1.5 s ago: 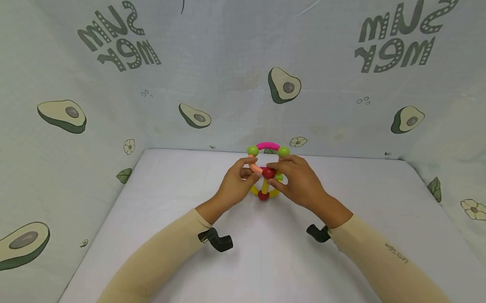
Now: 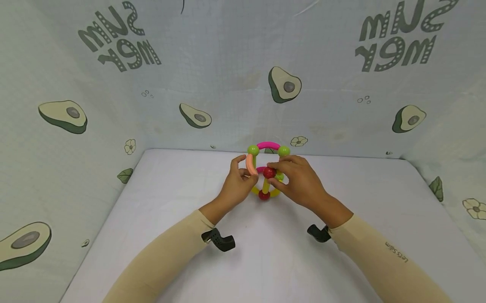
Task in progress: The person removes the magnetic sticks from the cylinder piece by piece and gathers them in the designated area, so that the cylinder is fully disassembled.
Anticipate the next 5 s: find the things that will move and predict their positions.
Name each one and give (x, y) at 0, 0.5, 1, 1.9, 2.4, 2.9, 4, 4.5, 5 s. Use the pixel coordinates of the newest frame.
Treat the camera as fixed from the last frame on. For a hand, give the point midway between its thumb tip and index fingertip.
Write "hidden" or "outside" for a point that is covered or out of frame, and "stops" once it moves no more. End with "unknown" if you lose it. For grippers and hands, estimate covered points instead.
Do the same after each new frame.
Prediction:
peach curved magnetic stick: (250, 165) (248, 165) (247, 165) (247, 165) (247, 166) (247, 169) (252, 177) (259, 181) (265, 183)
pink curved magnetic stick: (268, 145) (268, 145) (268, 145) (268, 145) (268, 145) (265, 145) (259, 148) (256, 151) (254, 154)
green magnetic ball: (253, 151) (253, 151) (253, 151) (253, 151) (253, 151) (251, 154) (251, 161) (253, 166) (256, 170)
light green straight magnetic stick: (254, 163) (254, 163) (254, 163) (254, 163) (253, 165) hidden (248, 175) (250, 178) (254, 182)
left hand: (260, 166) (257, 170) (255, 170) (256, 175) (259, 177) (259, 179) (256, 187) (256, 192) (256, 197)
right hand: (278, 175) (278, 175) (278, 175) (292, 186) (285, 192) (283, 191) (283, 193) (287, 193) (293, 191)

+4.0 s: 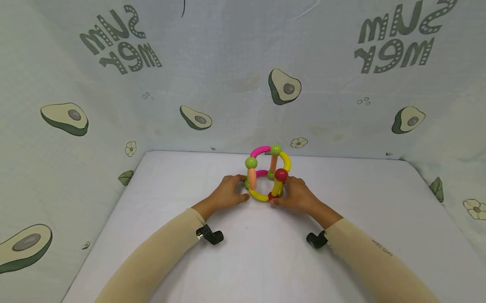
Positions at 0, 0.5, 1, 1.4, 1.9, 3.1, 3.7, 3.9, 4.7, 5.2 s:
peach curved magnetic stick: (252, 178) (259, 182) (265, 184) (272, 185) (280, 184) (283, 180) (282, 183) (283, 187) stops
pink curved magnetic stick: (260, 150) (256, 153) (254, 156) (254, 159) (255, 163) stops
green magnetic ball: (251, 162) (253, 167) (256, 171) (260, 174) (267, 176) stops
light green straight magnetic stick: (248, 176) (251, 180) (254, 184) (257, 186) (263, 189) stops
left hand: (257, 188) (256, 193) (257, 198) (260, 202) (264, 207) (275, 181) (281, 177) stops
right hand: (284, 194) (288, 195) (293, 193) (295, 189) (297, 185) (295, 180) (291, 180) (291, 182) (287, 193) (289, 194)

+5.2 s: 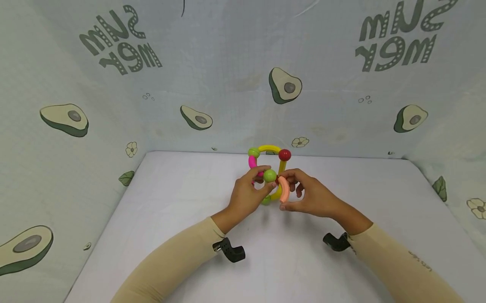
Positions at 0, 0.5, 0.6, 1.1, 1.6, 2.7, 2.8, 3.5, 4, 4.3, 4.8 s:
peach curved magnetic stick: (285, 189) (301, 189) (304, 189) (316, 192) (326, 193) (335, 203) stops
left hand: (283, 177) (282, 177) (282, 177) (282, 177) (282, 177) (282, 178) (281, 178) (281, 177) (274, 172) stops
right hand: (290, 194) (307, 192) (309, 193) (321, 195) (331, 196) (340, 206) (341, 209) (342, 210) (328, 190) (313, 185) (285, 179)

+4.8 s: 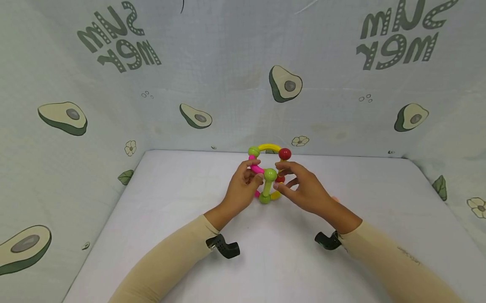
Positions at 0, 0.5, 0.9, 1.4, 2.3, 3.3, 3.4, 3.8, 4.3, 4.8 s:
pink curved magnetic stick: (254, 167) (255, 167) (256, 168) (253, 165) (251, 164) (247, 163) stops
left hand: (271, 169) (271, 169) (271, 169) (268, 167) (260, 167) (253, 166) (252, 166) (250, 166) (250, 171) (275, 190)

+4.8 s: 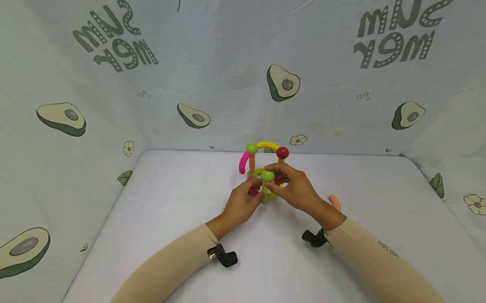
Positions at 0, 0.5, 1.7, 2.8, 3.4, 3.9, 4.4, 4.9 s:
green magnetic ball: (268, 175) (268, 175) (284, 168) (304, 156) (306, 156) (307, 159) stops
right hand: (275, 179) (275, 179) (291, 170) (313, 157) (316, 156) (317, 159) (317, 162) (319, 156)

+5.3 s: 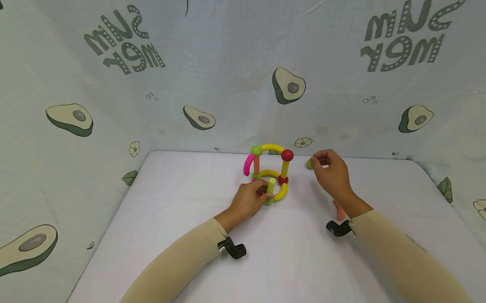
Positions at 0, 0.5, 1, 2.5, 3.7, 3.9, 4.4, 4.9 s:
light green straight magnetic stick: (271, 188) (270, 187) (271, 186) (271, 187) (282, 182) (284, 183) (289, 182) (303, 183)
right hand: (323, 158) (284, 181) (279, 185) (281, 184) (300, 181) (305, 183) (313, 186) (326, 186)

